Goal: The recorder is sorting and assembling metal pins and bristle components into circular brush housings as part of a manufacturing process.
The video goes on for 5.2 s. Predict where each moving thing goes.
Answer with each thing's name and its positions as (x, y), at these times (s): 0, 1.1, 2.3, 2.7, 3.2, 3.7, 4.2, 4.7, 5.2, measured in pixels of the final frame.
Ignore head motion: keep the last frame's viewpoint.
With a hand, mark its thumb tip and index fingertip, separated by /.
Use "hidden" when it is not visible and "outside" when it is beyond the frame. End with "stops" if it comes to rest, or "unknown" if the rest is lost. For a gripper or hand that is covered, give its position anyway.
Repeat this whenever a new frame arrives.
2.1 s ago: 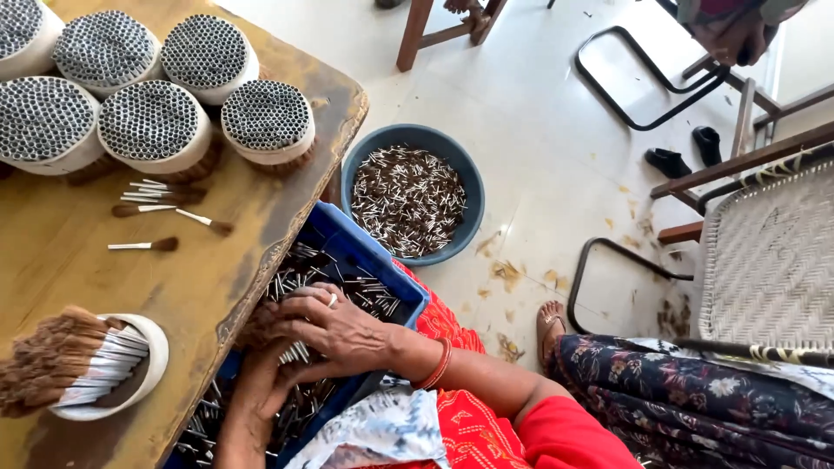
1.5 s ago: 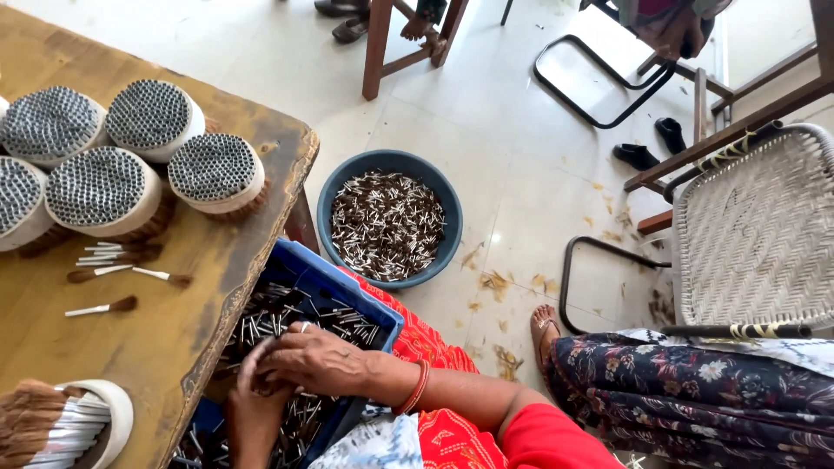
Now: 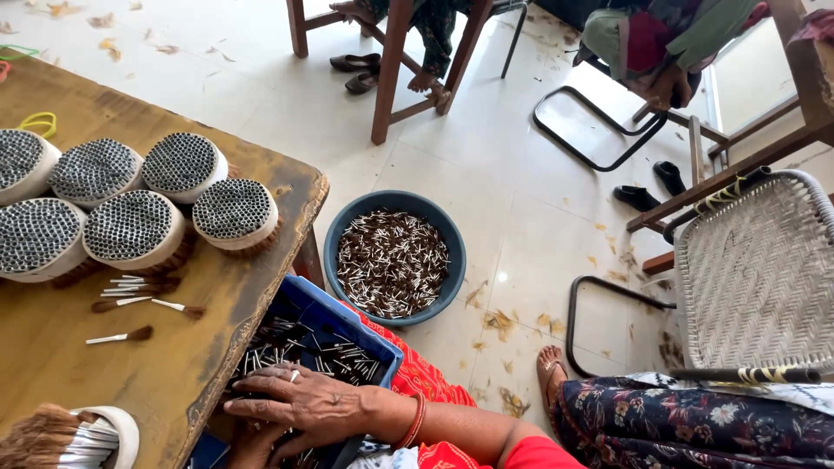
bunch of brown brush tips: hidden (271, 403) hidden (228, 405) (269, 412) (173, 454) outside outside hidden
left hand: (289, 411)/(278, 382) (296, 401)/(297, 391) (282, 411)/(265, 380) (272, 424)/(264, 399) (293, 412)/(221, 371) outside/(188, 427) outside outside outside
right hand: (279, 459)/(229, 401) (616, 46)/(638, 39) (277, 450)/(217, 412) (268, 450)/(233, 415) (282, 452)/(256, 412) outside outside outside (247, 420)/(277, 401)

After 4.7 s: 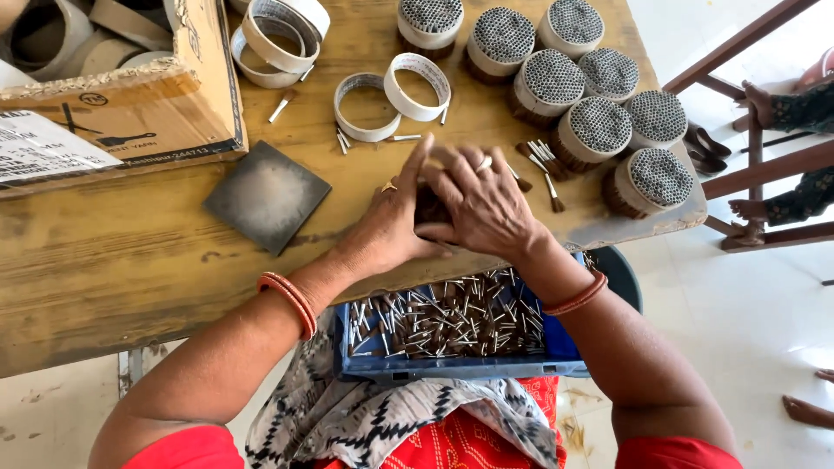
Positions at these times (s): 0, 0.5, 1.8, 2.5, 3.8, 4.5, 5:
bunch of brown brush tips: hidden hidden hidden hidden (482, 286) (483, 296) (506, 290)
left hand: (451, 256)/(421, 131) (429, 346)/(433, 332) (437, 274)/(412, 232) (436, 291)/(426, 232) (475, 283)/(481, 290) (476, 318)/(474, 306) (495, 306)/(498, 274)
right hand: (425, 227)/(428, 182) (517, 303)/(531, 313) (475, 345)/(484, 342) (500, 303)/(512, 278) (486, 314)/(509, 281) (514, 306)/(516, 293) (517, 304)/(533, 271)

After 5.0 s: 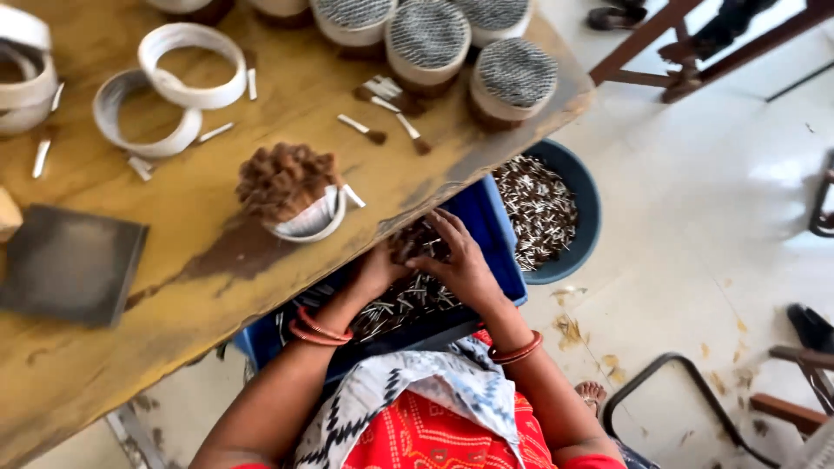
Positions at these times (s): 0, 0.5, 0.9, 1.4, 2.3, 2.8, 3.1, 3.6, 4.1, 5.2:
bunch of brown brush tips: (412, 242) (388, 270) (404, 250) (415, 249) (393, 241) (393, 257) (404, 256) (395, 261) (394, 264) (396, 279)
left hand: (416, 258)/(410, 224) (398, 234)/(410, 230) (422, 266)/(421, 244) (420, 270)/(416, 248) (405, 269)/(411, 250) (403, 262)/(405, 237) (414, 271)/(416, 251) (405, 241)/(411, 230) (406, 247)/(412, 240) (404, 234)/(421, 238)
right hand: (414, 260)/(421, 219) (398, 263)/(393, 251) (424, 246)/(415, 235) (409, 257)/(407, 234) (419, 289)/(406, 257) (405, 285)/(412, 227) (418, 275)/(400, 252) (400, 264)/(399, 248) (415, 255)/(407, 244) (394, 280)/(390, 264)

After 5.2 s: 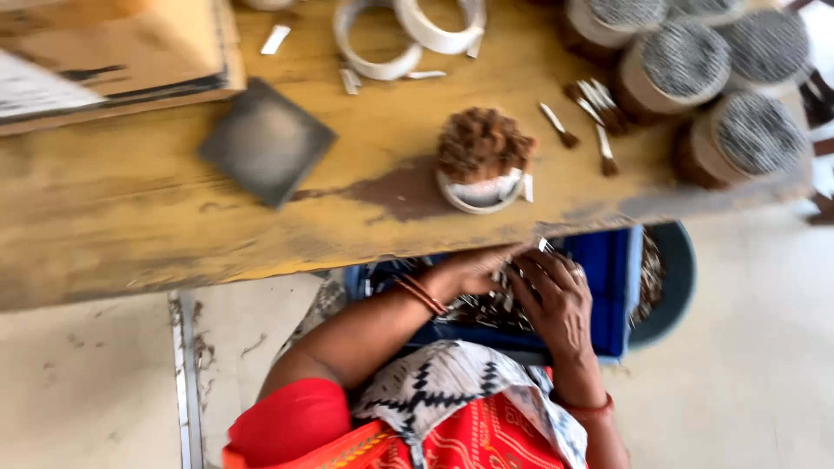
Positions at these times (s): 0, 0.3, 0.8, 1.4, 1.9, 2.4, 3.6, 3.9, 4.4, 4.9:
bunch of brown brush tips: (508, 278) (529, 249) (497, 257) (515, 247) (514, 255) (517, 265) (522, 249) (516, 251) (521, 252) (504, 264)
left hand: (528, 238)/(538, 250) (536, 262)/(545, 234) (531, 240)/(534, 245) (522, 272)/(527, 252) (528, 273)/(529, 253) (526, 257)/(532, 244) (527, 256)/(531, 241) (521, 264)/(523, 244) (513, 263)/(522, 242) (504, 258)/(511, 240)
right hand: (518, 279)/(522, 262) (514, 269)/(523, 250) (509, 272)/(512, 261) (522, 267)/(522, 251) (526, 268)/(523, 247) (541, 274)/(537, 262) (535, 261)/(545, 242) (532, 269)/(532, 252) (520, 273)/(527, 253) (510, 293)/(558, 230)

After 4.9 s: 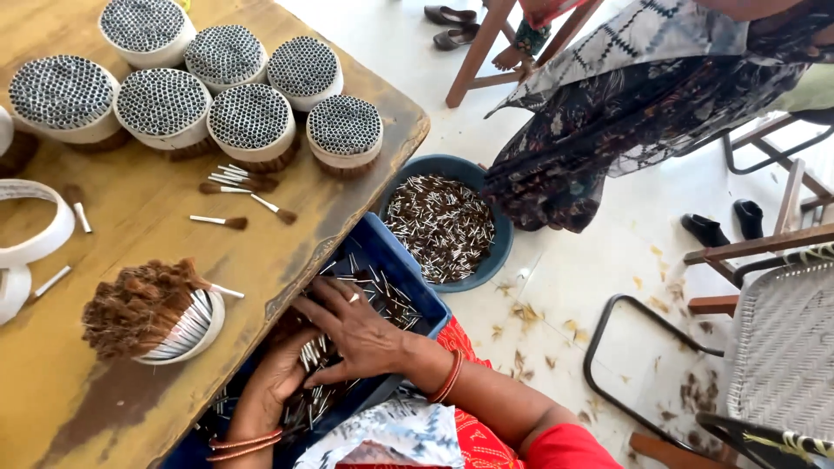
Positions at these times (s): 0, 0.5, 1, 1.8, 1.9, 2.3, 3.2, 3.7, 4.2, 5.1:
bunch of brown brush tips: (308, 341) (300, 328) (321, 315) (302, 318) (313, 314) (316, 316) (307, 316) (304, 329) stops
left hand: (319, 326)/(316, 304) (325, 330)/(327, 315) (338, 324)/(308, 277) (322, 323)/(311, 299) (330, 324)/(309, 288) (331, 328)/(301, 279) (329, 320)/(316, 299) (310, 312)/(312, 299) (339, 332)/(341, 313) (328, 335)/(319, 325)
right hand: (311, 371)/(296, 295) (315, 363)/(291, 306) (325, 311)/(321, 304) (312, 329)/(305, 310) (320, 319)/(315, 306) (321, 317)/(316, 307) (323, 328)/(315, 319) (301, 348)/(300, 314) (305, 380)/(272, 326) (308, 348)/(290, 343)

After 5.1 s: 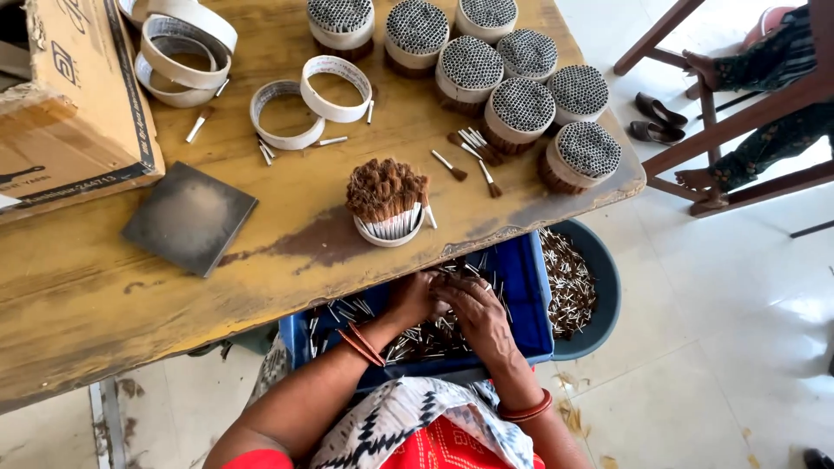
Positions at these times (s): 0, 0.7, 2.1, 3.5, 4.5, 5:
bunch of brown brush tips: (443, 283) (440, 275) (433, 289) (439, 279) (386, 233) (315, 140)
left hand: (448, 301)/(445, 288) (448, 270)/(452, 260) (446, 272)/(453, 265) (446, 288)/(436, 275) (387, 248)/(380, 209) (337, 154)/(338, 138)
right hand: (451, 297)/(443, 283) (458, 287)/(457, 274) (450, 291)/(450, 274) (441, 301)/(452, 264) (414, 236)/(414, 221) (391, 211)/(390, 199)

